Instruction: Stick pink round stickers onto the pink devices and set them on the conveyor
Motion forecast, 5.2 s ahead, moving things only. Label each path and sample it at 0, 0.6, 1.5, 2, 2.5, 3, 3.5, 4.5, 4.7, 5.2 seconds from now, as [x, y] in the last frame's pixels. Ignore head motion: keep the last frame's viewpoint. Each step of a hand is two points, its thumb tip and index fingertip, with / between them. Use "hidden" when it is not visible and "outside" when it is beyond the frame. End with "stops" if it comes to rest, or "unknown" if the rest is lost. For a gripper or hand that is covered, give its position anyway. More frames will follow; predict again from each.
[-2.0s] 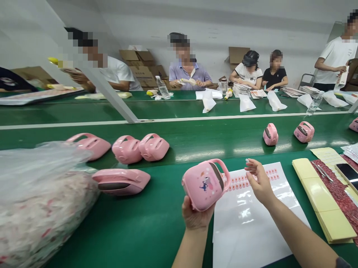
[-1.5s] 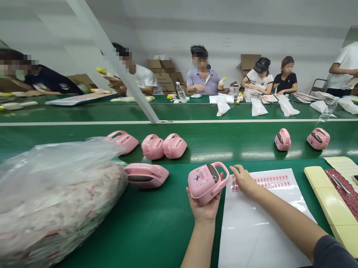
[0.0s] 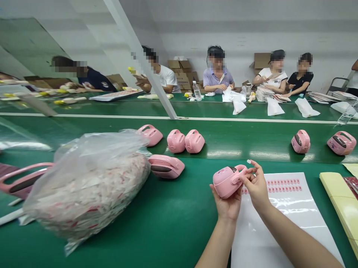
pink device with handle: [228, 182] [231, 183] [222, 182] [222, 180] [254, 192] [256, 193] [256, 194] [258, 195] [260, 199] [256, 200]
left hand: [213, 183]/[227, 171] [217, 185]/[231, 173] [209, 185]/[220, 170] [209, 181]/[218, 170] [261, 207]/[245, 176] [262, 207]/[249, 178] [264, 208]/[250, 180] [265, 211]/[254, 183] [266, 214]/[257, 187] [264, 224]/[251, 183]
right hand: [242, 175]/[250, 163] [244, 180]/[249, 170] [246, 173]/[249, 156] [247, 172]/[255, 158] [256, 179]/[259, 150] [257, 179]/[263, 155] [260, 179]/[264, 154] [268, 182]/[273, 159] [267, 176]/[271, 155] [258, 179]/[258, 161]

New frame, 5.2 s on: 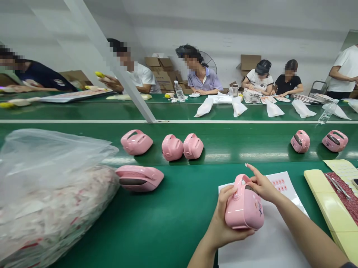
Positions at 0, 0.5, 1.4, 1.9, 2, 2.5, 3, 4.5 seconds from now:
pink device with handle: [244, 206] [244, 164] [259, 138] stops
stack of folded yellow backing paper: [331, 208] [331, 208] [331, 208] [332, 203] [332, 203] [332, 202] [335, 202] [324, 208]
left hand: [252, 232]/[237, 189] [241, 200]/[234, 182] [248, 212]/[253, 201] [316, 205]/[319, 198] [327, 216]/[326, 209] [326, 216]/[325, 222] [329, 216]/[324, 220] outside/[353, 267]
right hand: [246, 184]/[245, 165] [256, 152]/[260, 137] [324, 160]/[320, 159] [341, 258]/[337, 223] [347, 256]/[341, 226] [343, 252]/[336, 223] [355, 258]/[342, 242] [299, 174]/[296, 161]

